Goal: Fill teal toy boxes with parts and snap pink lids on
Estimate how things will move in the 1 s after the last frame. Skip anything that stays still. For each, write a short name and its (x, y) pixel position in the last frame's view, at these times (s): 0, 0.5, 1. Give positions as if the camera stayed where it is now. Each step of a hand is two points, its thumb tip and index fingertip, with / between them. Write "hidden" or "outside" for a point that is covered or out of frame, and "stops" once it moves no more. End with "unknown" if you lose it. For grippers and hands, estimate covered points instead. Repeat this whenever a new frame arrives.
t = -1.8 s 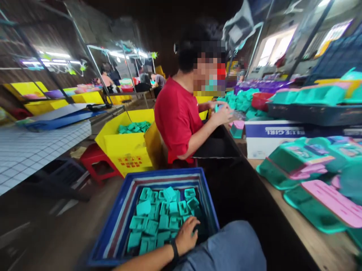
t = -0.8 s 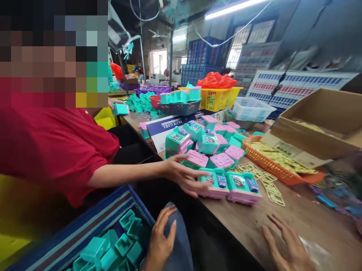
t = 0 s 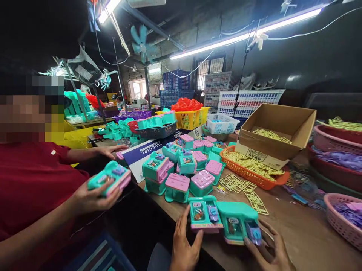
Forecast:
teal and pink assembled toy box: (205, 214) (226, 225) (226, 225)
left hand: (198, 229)/(189, 206) (201, 237)/(198, 228) (173, 215)/(161, 214)

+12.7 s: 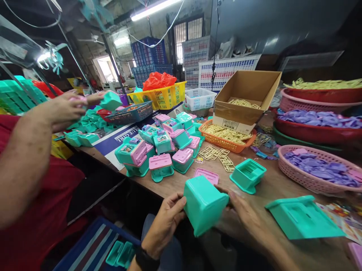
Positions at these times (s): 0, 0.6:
open teal toy box: (204, 203) (184, 202)
left hand: (189, 199)/(191, 201) (175, 209)/(178, 206)
right hand: (229, 190)/(217, 188) (209, 185)/(209, 172)

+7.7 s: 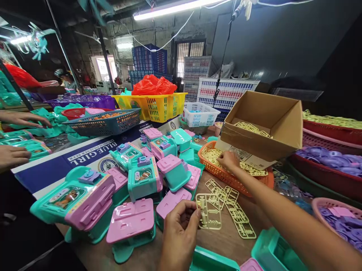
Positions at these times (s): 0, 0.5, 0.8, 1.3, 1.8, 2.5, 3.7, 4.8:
bunch of yellow plastic part frames: (208, 211) (216, 190) (209, 200) (210, 214) (208, 226) outside outside outside
small yellow plastic part frame: hidden hidden hidden hidden hidden (264, 188) (254, 206) hidden
left hand: (203, 209)/(201, 213) (218, 199)/(209, 194) (209, 207)/(198, 201) (209, 213)/(197, 203) (209, 226)/(197, 214) outside/(223, 248) outside/(202, 252) outside/(203, 256)
right hand: (214, 155)/(220, 159) (232, 190)/(229, 194) (228, 203)/(226, 204) (241, 166)/(236, 167) unknown

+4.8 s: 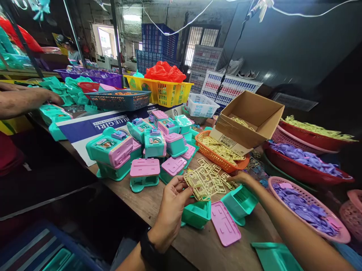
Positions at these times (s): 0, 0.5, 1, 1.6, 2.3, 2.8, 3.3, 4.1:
bunch of yellow plastic part frames: (199, 183) (196, 181) (208, 191) (200, 188) (192, 198) (202, 208) stops
tiny yellow plastic piece: hidden hidden (190, 171) (190, 171) (190, 171) (190, 171) (191, 179) (196, 199)
left hand: (201, 186)/(192, 181) (200, 184)/(190, 178) (204, 192)/(199, 185) (192, 192)/(191, 185) (184, 206)/(188, 204) (194, 186)/(199, 184) (192, 171)/(192, 176) (203, 199)/(202, 200)

